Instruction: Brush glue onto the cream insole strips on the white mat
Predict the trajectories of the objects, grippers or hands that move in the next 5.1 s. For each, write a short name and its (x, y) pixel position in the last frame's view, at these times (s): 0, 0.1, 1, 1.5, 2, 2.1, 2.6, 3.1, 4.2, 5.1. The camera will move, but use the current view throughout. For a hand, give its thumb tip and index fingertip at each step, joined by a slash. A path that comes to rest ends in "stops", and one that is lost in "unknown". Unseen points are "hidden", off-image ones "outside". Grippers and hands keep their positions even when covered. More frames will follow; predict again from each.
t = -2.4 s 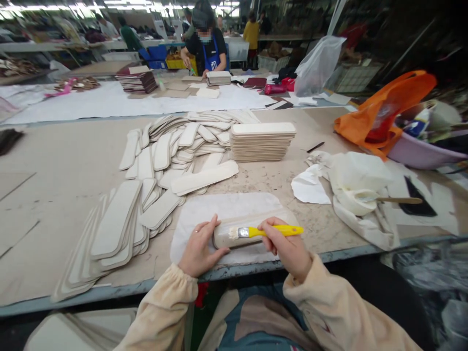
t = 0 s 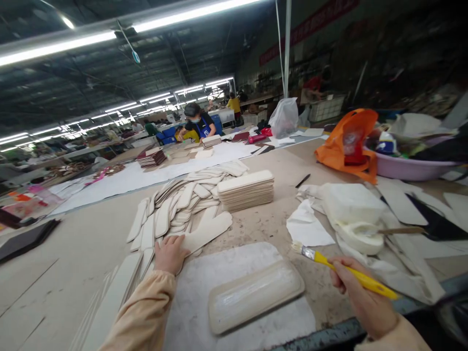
yellow-handled glue brush: (342, 270) (340, 269) (331, 293) (302, 271) (298, 270) (298, 271) (247, 304) (291, 278) (293, 248) (317, 228)
beige insole base strip: (256, 295) (256, 295) (256, 295) (256, 295) (256, 295) (256, 295) hidden hidden (258, 301) (300, 297)
cream insole strip: (175, 252) (175, 251) outside (253, 292) (252, 295) (252, 295) (254, 295) (250, 296) (253, 295) (292, 291)
left hand: (186, 250)/(185, 238) (184, 248)/(183, 240) outside (217, 310)/(206, 288) (218, 312)/(207, 286) (218, 312)/(208, 286) (221, 311)/(215, 294) (222, 311)/(216, 295) (229, 299)/(228, 275) (275, 307)/(285, 310)
right hand: (337, 263)/(331, 265) (336, 264)/(330, 266) (314, 307)/(329, 296) (287, 275)/(296, 271) (285, 276)/(292, 271) (285, 276)/(291, 270) (242, 333)/(244, 318) (281, 296)/(284, 284) (281, 266)/(292, 253) (306, 240)/(311, 229)

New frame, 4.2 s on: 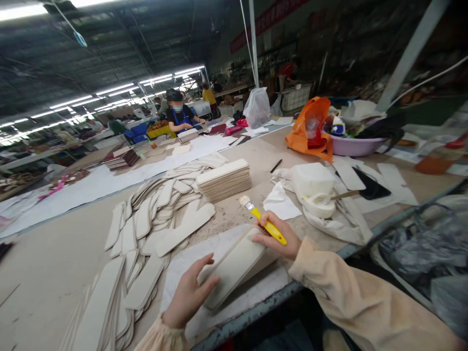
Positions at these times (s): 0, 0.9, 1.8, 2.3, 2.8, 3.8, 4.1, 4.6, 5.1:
yellow-handled glue brush: (265, 222) (283, 203) (278, 208) (272, 189) (246, 154) (306, 244) (249, 276) (230, 269) (274, 241)
beige insole base strip: (238, 271) (280, 256) (268, 246) (226, 218) (215, 167) hidden hidden hidden hidden
cream insole strip: (235, 268) (264, 258) (260, 251) (230, 223) (218, 170) stops
left hand: (215, 277)/(213, 257) (253, 272)/(262, 274) unknown
right hand: (256, 239)/(264, 227) (274, 214)/(279, 204) (270, 216)/(276, 210) (262, 195)/(269, 193) (240, 156)/(243, 154) (302, 239)/(299, 241) (245, 271)/(247, 280) (228, 264)/(229, 273) (269, 238)/(273, 246)

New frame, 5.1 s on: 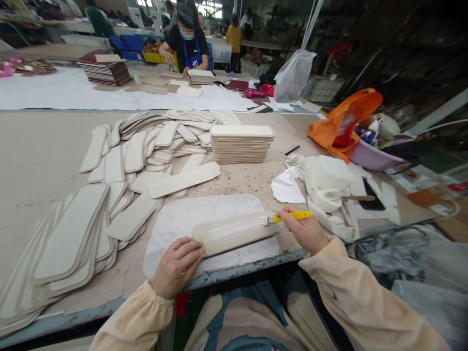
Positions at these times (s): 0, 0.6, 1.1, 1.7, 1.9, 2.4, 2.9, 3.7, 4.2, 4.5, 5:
yellow-handled glue brush: (285, 216) (239, 240) (297, 228) (247, 257) (272, 235) (238, 245) (255, 235) (302, 221) (262, 263) (274, 236) (309, 219)
left hand: (200, 257)/(206, 251) (201, 257)/(206, 253) (198, 256)/(206, 252) (198, 256)/(206, 252) (199, 255)/(206, 252) (200, 257)/(207, 252) (200, 257)/(207, 252) (199, 255)/(208, 251) (200, 256)/(208, 252) (199, 256)/(207, 252) (180, 208)/(179, 199)
right hand: (282, 213)/(281, 220) (235, 236)/(236, 245) (289, 225)/(288, 228) (238, 256)/(234, 257) (268, 231)/(267, 235) (230, 242)/(226, 247) (247, 232)/(249, 241) (297, 216)/(293, 223) (257, 261)/(252, 261) (272, 236)/(270, 238) (303, 221)/(299, 214)

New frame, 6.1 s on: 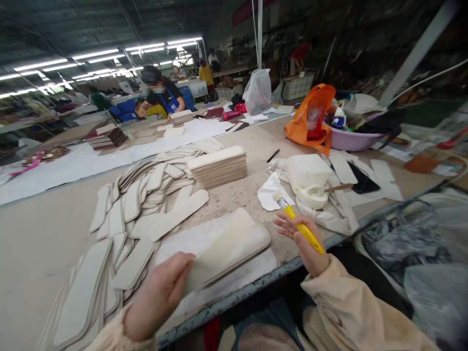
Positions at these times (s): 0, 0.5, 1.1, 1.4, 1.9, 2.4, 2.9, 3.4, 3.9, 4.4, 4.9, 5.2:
yellow-handled glue brush: (300, 225) (288, 242) (281, 239) (272, 232) (270, 231) (271, 230) (270, 230) (272, 227) (274, 224) (273, 224) (269, 208) (273, 209)
beige insole base strip: (245, 249) (245, 249) (245, 249) (245, 249) (245, 249) (245, 249) hidden hidden hidden hidden (226, 254) (237, 275)
cream insole strip: (218, 252) (252, 292) (234, 264) (231, 251) (231, 250) (231, 249) (229, 252) (229, 251) (230, 251) (231, 249) (224, 250) (234, 271)
left hand: (188, 266)/(194, 264) (223, 297)/(227, 303) (199, 281)/(195, 269) (199, 261)/(192, 255) (199, 261)/(193, 257) (198, 276)/(193, 257) (202, 280)/(201, 262) (203, 281)/(204, 265) (204, 281)/(205, 264) (209, 263)/(204, 237) (226, 239)/(227, 241) (233, 255)/(237, 251)
right hand: (294, 232)/(293, 225) (279, 245)/(289, 244) (267, 243)/(277, 237) (260, 237)/(268, 233) (259, 236)/(267, 234) (260, 236)/(268, 233) (261, 236)/(267, 231) (262, 232)/(267, 230) (265, 232)/(269, 226) (260, 234)/(270, 228) (252, 218)/(265, 209) (255, 222)/(269, 213)

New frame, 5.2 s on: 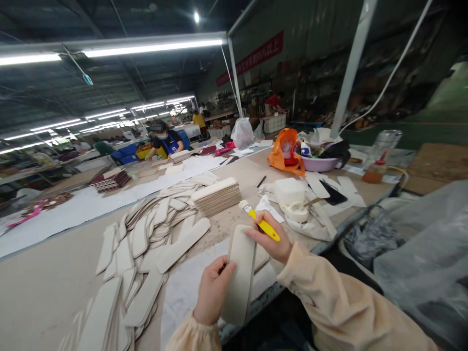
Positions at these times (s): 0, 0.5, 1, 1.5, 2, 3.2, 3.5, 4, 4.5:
yellow-handled glue brush: (260, 221) (277, 215) (280, 212) (269, 207) (262, 205) (262, 202) (263, 203) (263, 198) (246, 176)
beige insole base strip: (241, 276) (262, 283) (269, 275) (259, 265) (256, 259) (253, 247) (253, 248) (242, 243) (215, 198)
cream insole strip: (239, 274) (258, 276) (265, 271) (257, 263) (255, 258) (252, 247) (252, 248) (242, 243) (215, 199)
left hand: (237, 263)/(240, 262) (242, 273)/(262, 277) (269, 319)/(274, 314) (263, 300)/(266, 297) (259, 296)/(258, 288) (253, 281)/(253, 280) (252, 279)/(254, 282) (231, 267)/(233, 274) (192, 206)/(193, 214)
right hand: (249, 232)/(258, 225) (263, 226)/(274, 220) (266, 219)/(275, 213) (259, 214)/(267, 210) (254, 211)/(261, 208) (253, 207)/(260, 204) (254, 208)/(260, 205) (255, 204)/(261, 201) (238, 181)/(244, 179)

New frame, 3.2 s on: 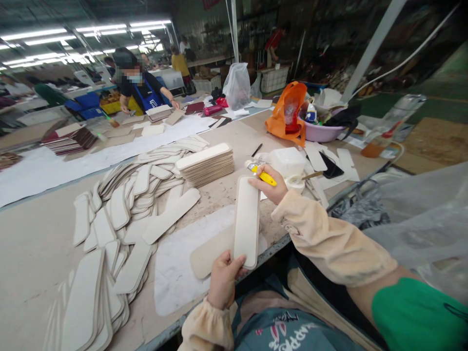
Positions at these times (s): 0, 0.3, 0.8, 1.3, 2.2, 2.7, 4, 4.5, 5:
yellow-handled glue brush: (262, 175) (262, 176) (263, 170) (244, 141) (240, 138) (272, 211) (252, 232) (207, 276) (233, 243)
beige insole base strip: (248, 223) (248, 224) (237, 219) (205, 169) hidden hidden hidden hidden hidden
cream insole strip: (246, 221) (246, 222) (235, 218) (204, 168) (204, 154) stops
left hand: (246, 255)/(245, 252) (246, 253)/(247, 253) (224, 243)/(225, 248) (175, 177)/(177, 186) (173, 164)/(167, 163) (207, 280)/(194, 252) (207, 274)/(199, 255) (206, 273)/(194, 252) (211, 276)/(194, 250)
right hand: (251, 180)/(259, 176) (251, 182)/(258, 178) (253, 177)/(260, 174) (234, 148)/(241, 145) (232, 144)/(237, 142) (273, 206)/(270, 210) (246, 233)/(247, 233) (201, 279)/(203, 284) (225, 242)/(228, 248)

